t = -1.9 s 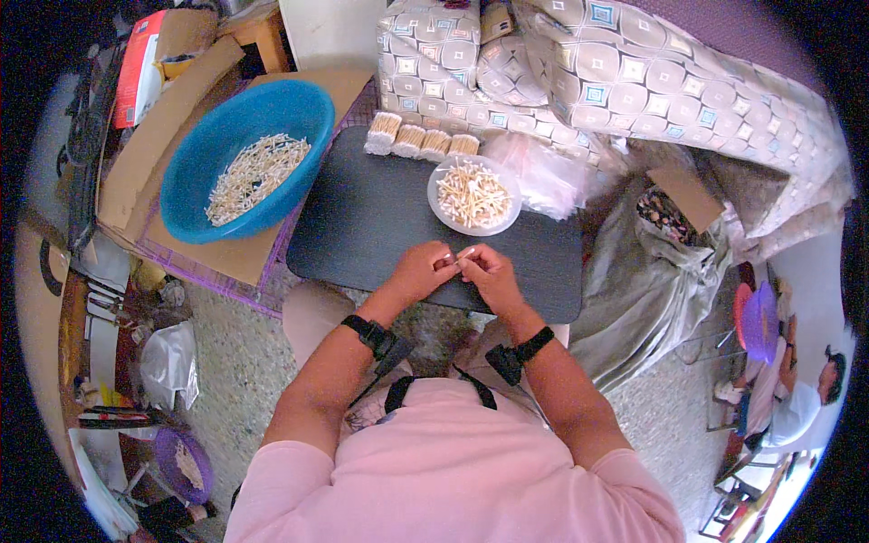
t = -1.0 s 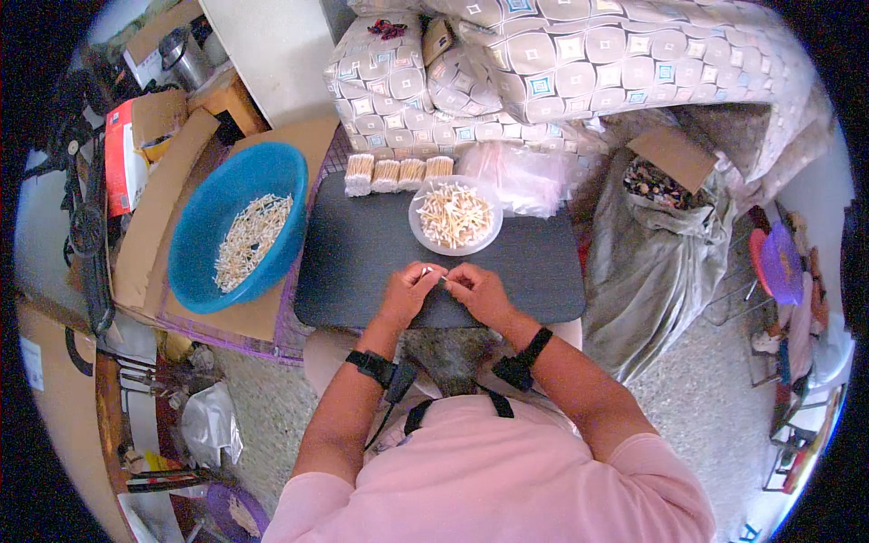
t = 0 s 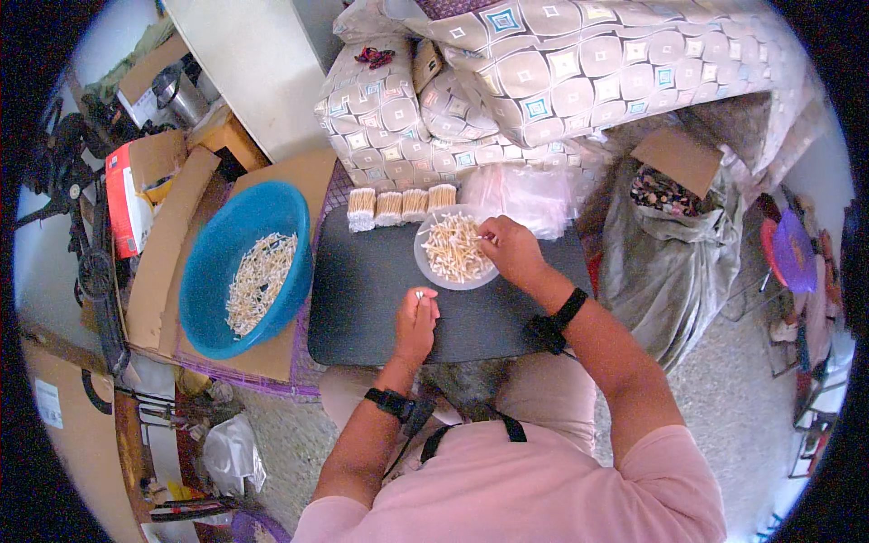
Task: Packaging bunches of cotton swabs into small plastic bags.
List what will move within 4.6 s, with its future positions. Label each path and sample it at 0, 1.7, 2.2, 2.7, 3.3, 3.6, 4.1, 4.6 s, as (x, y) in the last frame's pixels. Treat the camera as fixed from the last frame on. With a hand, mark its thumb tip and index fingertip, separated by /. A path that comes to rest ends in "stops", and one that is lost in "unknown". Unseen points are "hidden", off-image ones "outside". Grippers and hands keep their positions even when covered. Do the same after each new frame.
small bunch of cotton swabs: (420, 297) (436, 306) (430, 303) (432, 303) (432, 304) (433, 302) (440, 306) (439, 307)
wooden cotton swab: (481, 238) (461, 305) stops
wooden cotton swab: hidden hidden (471, 286) (485, 258) hidden hidden hidden hidden
left hand: (427, 297)/(434, 296) (448, 303)/(448, 303) (443, 300)/(443, 301) (444, 301)/(445, 303) (445, 301)/(444, 304) (445, 301)/(445, 304) (454, 307)/(449, 305) (453, 307)/(449, 306)
right hand: (483, 242)/(486, 234) (464, 310)/(466, 301) (490, 285)/(490, 282) (485, 266)/(486, 255) (469, 314)/(471, 310) (472, 310)/(474, 306) (469, 301)/(470, 298) (466, 303)/(465, 301)

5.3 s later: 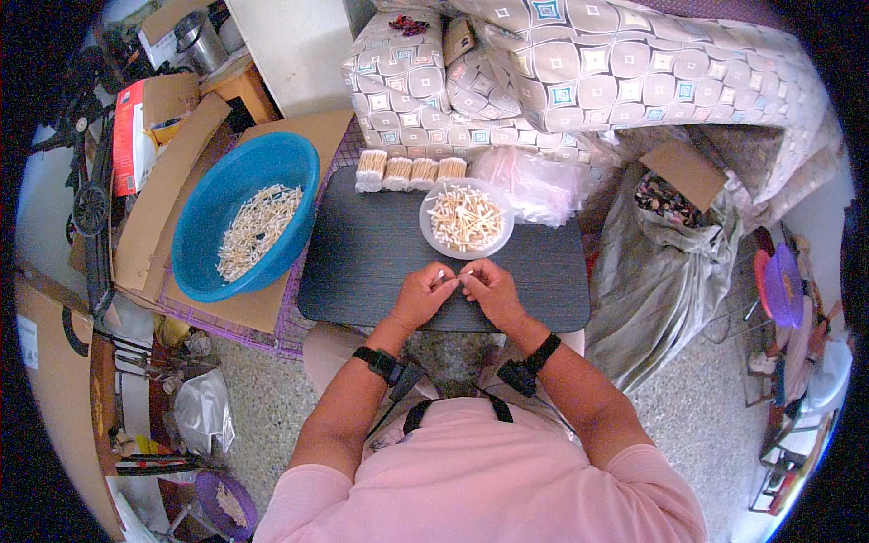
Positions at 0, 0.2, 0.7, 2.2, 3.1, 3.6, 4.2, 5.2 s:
small bunch of cotton swabs: (439, 277) (440, 276) (443, 278) (416, 254) (420, 262) (446, 279) (438, 275) (438, 275)
wooden cotton swab: hidden hidden hidden (501, 215) (496, 208) (464, 267) (462, 275) (464, 276)
left hand: (455, 283)/(449, 280) (456, 282)/(449, 279) (458, 283)/(449, 280) (423, 259)/(430, 247) (430, 263)/(435, 262) (460, 283)/(456, 278) (452, 276)/(450, 274) (452, 276)/(449, 273)
right hand: (463, 278)/(463, 275) (464, 276)/(464, 273) (463, 276)/(461, 274) (499, 225)/(500, 210) (487, 213)/(488, 207) (470, 260)/(467, 259) (473, 280)/(474, 278) (473, 283)/(475, 280)

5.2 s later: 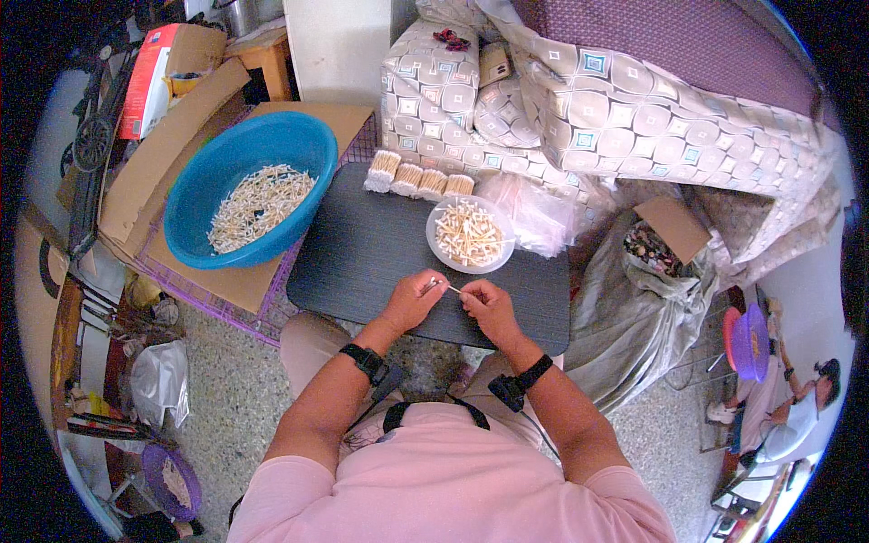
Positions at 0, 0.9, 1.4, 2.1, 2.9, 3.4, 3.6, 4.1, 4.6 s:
small bunch of cotton swabs: (430, 284) (432, 285) (433, 285) (433, 285) (428, 283) (425, 287) (422, 291) (413, 290) (425, 297)

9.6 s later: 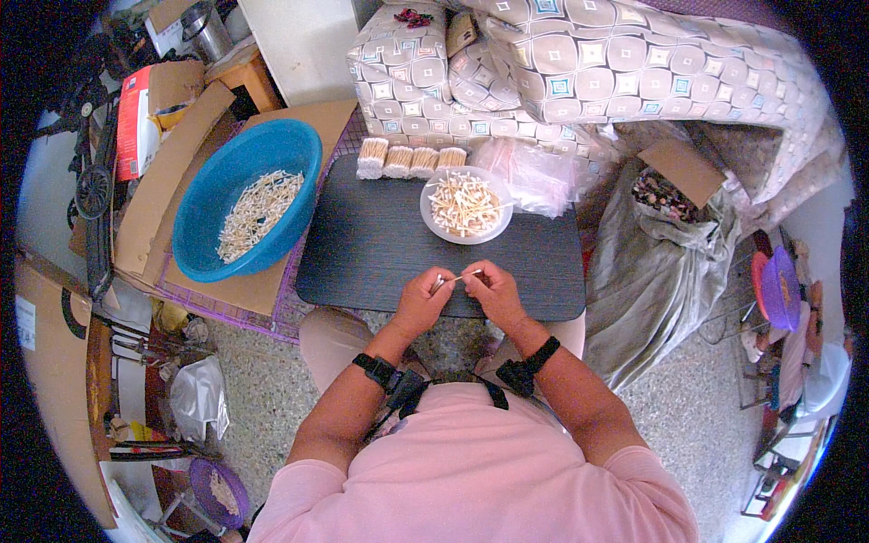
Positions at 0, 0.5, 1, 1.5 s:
small bunch of cotton swabs: (439, 281) (441, 280) (423, 263) (414, 246)
wooden cotton swab: (464, 276) (466, 277) (447, 274) hidden
left hand: (451, 285)/(449, 280) (453, 283)/(450, 280) (439, 262)/(443, 270) (421, 243)/(430, 243)
right hand: (465, 278)/(466, 275) (466, 279)/(467, 278) (461, 281)/(464, 278) (500, 213)/(501, 204)

